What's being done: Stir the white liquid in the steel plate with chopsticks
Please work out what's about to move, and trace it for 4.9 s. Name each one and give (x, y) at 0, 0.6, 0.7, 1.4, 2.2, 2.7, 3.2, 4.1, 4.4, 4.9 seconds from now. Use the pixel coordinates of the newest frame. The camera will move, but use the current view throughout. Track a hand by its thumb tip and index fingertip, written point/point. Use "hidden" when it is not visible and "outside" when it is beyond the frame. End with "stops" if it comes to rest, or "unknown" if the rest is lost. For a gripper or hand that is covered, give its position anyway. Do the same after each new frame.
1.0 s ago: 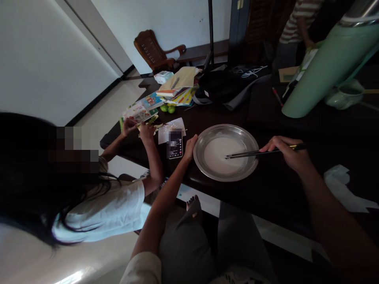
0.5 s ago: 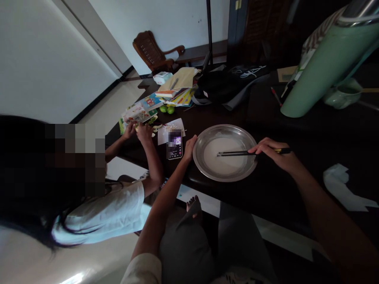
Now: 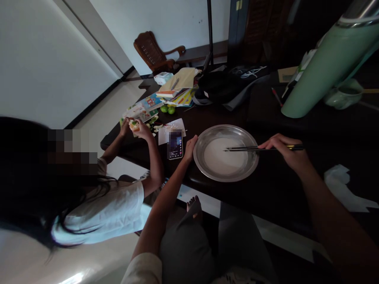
pair of black chopsticks: (264, 148) (255, 154) (256, 152) (254, 154) (257, 150) (269, 149) (256, 154) (263, 149) (258, 149) (268, 151)
right hand: (268, 140)/(265, 151) (261, 145)/(261, 155) (261, 145)/(261, 154) (261, 145)/(260, 155) (262, 143)/(261, 153) (268, 139)/(266, 151) (262, 144)/(261, 154) (266, 140)/(265, 152) (263, 142)/(262, 152) (267, 139)/(267, 151)

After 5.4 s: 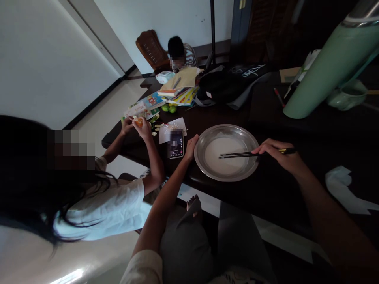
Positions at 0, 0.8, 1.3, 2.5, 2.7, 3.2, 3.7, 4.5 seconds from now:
pair of black chopsticks: (258, 154) (257, 151) (270, 150) (266, 153) (260, 149) (268, 152) (257, 155) (256, 152)
right hand: (263, 143)/(263, 154) (263, 144)/(262, 153) (271, 139)/(267, 151) (268, 141)/(265, 152) (265, 142)/(262, 151) (269, 140)/(266, 152) (264, 145)/(263, 154) (262, 145)/(261, 154)

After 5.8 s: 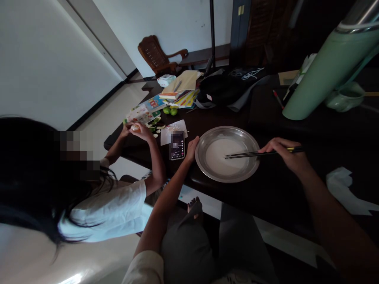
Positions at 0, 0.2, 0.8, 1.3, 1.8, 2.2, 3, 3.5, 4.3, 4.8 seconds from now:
pair of black chopsticks: (264, 153) (258, 151) (260, 154) (257, 151) (265, 149) (264, 153) (266, 153) (255, 155) (260, 152) (265, 153)

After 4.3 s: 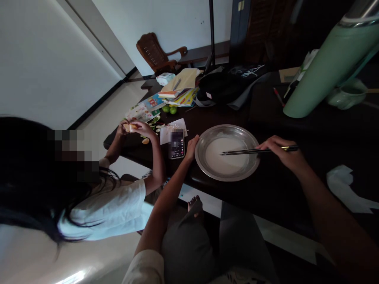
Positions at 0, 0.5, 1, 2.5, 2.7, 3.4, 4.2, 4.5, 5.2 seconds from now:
pair of black chopsticks: (261, 151) (265, 152) (255, 156) (267, 147) (252, 155) (265, 152) (266, 151) (266, 148) (253, 156)
left hand: (201, 132)/(200, 144) (201, 133)/(199, 143) (204, 201)/(202, 194) (202, 131)/(200, 142) stops
right hand: (264, 142)/(261, 152) (268, 140)/(264, 151) (262, 146)/(260, 154) (268, 138)/(264, 147) (257, 147)/(255, 154) (266, 140)/(263, 151) (267, 139)/(264, 150) (265, 140)/(261, 148) (257, 147)/(255, 155)

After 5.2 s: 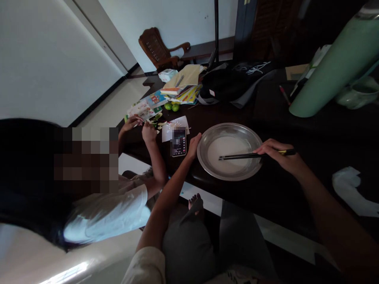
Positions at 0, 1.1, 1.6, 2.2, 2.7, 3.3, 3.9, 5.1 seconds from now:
pair of black chopsticks: (258, 155) (272, 153) (259, 153) (274, 148) (269, 153) (268, 147) (267, 153) (263, 154)
left hand: (204, 131)/(201, 142) (202, 129)/(202, 142) (184, 128)/(197, 143) (183, 128)/(197, 143) (184, 128)/(198, 143) (202, 130)/(202, 142) stops
right hand: (263, 147)/(260, 155) (275, 139)/(271, 152) (263, 145)/(260, 153) (277, 137)/(272, 149) (273, 140)/(268, 152) (270, 140)/(266, 149) (271, 141)/(267, 152) (269, 143)/(264, 153)

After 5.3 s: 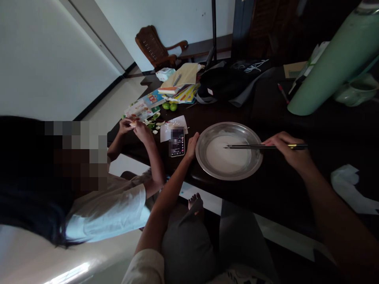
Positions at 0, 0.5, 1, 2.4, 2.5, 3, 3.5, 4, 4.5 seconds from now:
pair of black chopsticks: (266, 147) (272, 150) (260, 153) (274, 146) (273, 152) (259, 152) (260, 149) (272, 145) (276, 149)
right hand: (269, 138)/(264, 147) (274, 137)/(270, 149) (265, 142)/(261, 152) (276, 134)/(272, 147) (276, 135)/(272, 150) (263, 143)/(261, 151) (262, 142)/(260, 149) (273, 135)/(270, 146) (278, 135)/(273, 148)

